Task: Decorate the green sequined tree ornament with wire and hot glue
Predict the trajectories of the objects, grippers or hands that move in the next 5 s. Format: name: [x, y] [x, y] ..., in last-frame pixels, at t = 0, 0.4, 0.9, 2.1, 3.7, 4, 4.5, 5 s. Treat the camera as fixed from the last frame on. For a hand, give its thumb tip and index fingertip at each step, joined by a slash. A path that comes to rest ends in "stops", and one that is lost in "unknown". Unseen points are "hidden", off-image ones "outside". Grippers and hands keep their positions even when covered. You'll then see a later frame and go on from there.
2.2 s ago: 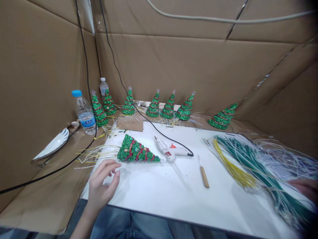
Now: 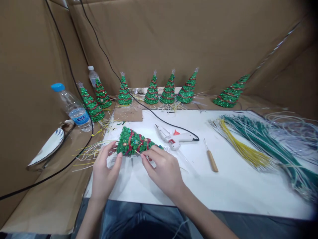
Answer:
green sequined tree ornament with trailing wires: [135, 143] [135, 142] [135, 143] [132, 143] hidden [134, 148] [138, 154] [142, 150]
thin pale yellow wire: [140, 155] [138, 152] [137, 152] [162, 149] hidden [153, 141] stops
left hand: [120, 154]/[116, 142] [123, 150]/[121, 141] [122, 149]/[123, 141] [123, 138]/[122, 136] unknown
right hand: [145, 153]/[142, 157] [143, 152]/[142, 158] [142, 152]/[142, 157] [166, 150]/[163, 156] [197, 148]/[196, 139] [163, 151]/[157, 144] [114, 149]/[108, 144] [108, 150]/[105, 152]

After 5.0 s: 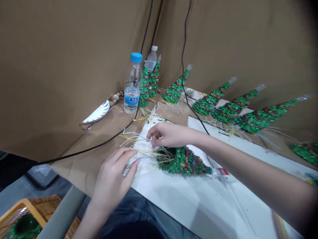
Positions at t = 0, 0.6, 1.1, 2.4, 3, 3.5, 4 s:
right hand: [154, 145]/[147, 143] [153, 143]/[148, 145] [149, 143]/[148, 145] [144, 142]/[145, 146] [141, 141]/[144, 144] stops

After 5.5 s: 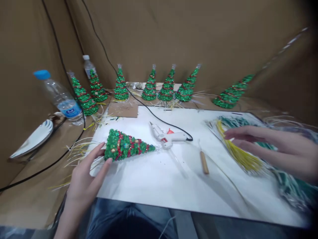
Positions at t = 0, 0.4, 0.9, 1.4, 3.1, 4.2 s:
green sequined tree ornament with trailing wires: [125, 146] [124, 146] [126, 146] [127, 144] [127, 140] [127, 140]
thin pale yellow wire: [227, 177] [227, 177] [206, 154] [149, 156] [222, 171] [222, 171]
left hand: [111, 160]/[104, 143] [111, 157]/[104, 145] [112, 155]/[107, 142] [113, 152]/[106, 136] [114, 141]/[111, 130] [112, 139]/[112, 130]

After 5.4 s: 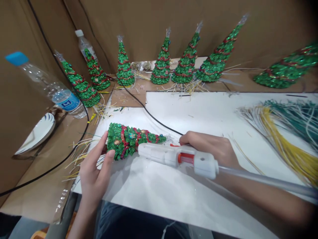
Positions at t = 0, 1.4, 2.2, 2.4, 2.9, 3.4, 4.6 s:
green sequined tree ornament with trailing wires: [129, 140] [128, 141] [126, 141] [125, 142] [126, 141] [126, 142] [120, 143]
white hot glue gun: [181, 158] hidden [184, 159] [195, 165] [179, 158] [171, 159] [150, 154]
left hand: [113, 152]/[104, 134] [111, 151]/[107, 130] [110, 146]/[107, 127] [109, 146]/[107, 128] [108, 149]/[106, 130] [109, 149]/[108, 129] [109, 149]/[111, 133]

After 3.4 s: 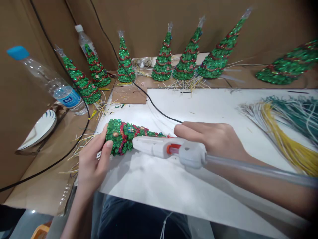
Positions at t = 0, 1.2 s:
white hot glue gun: [172, 150] [164, 135]
right hand: [180, 137]/[177, 139] [169, 136]/[178, 141]

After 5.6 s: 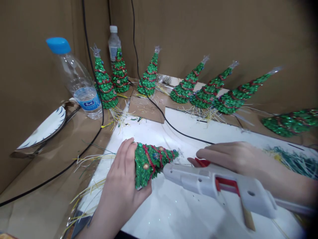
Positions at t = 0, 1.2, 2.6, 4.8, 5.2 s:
white hot glue gun: [221, 185] [220, 183] [219, 183] [218, 193] [218, 193]
right hand: [200, 164]/[206, 167] [199, 159]/[205, 163] [180, 138]/[204, 144] [201, 166]/[205, 172] [204, 155]/[205, 164]

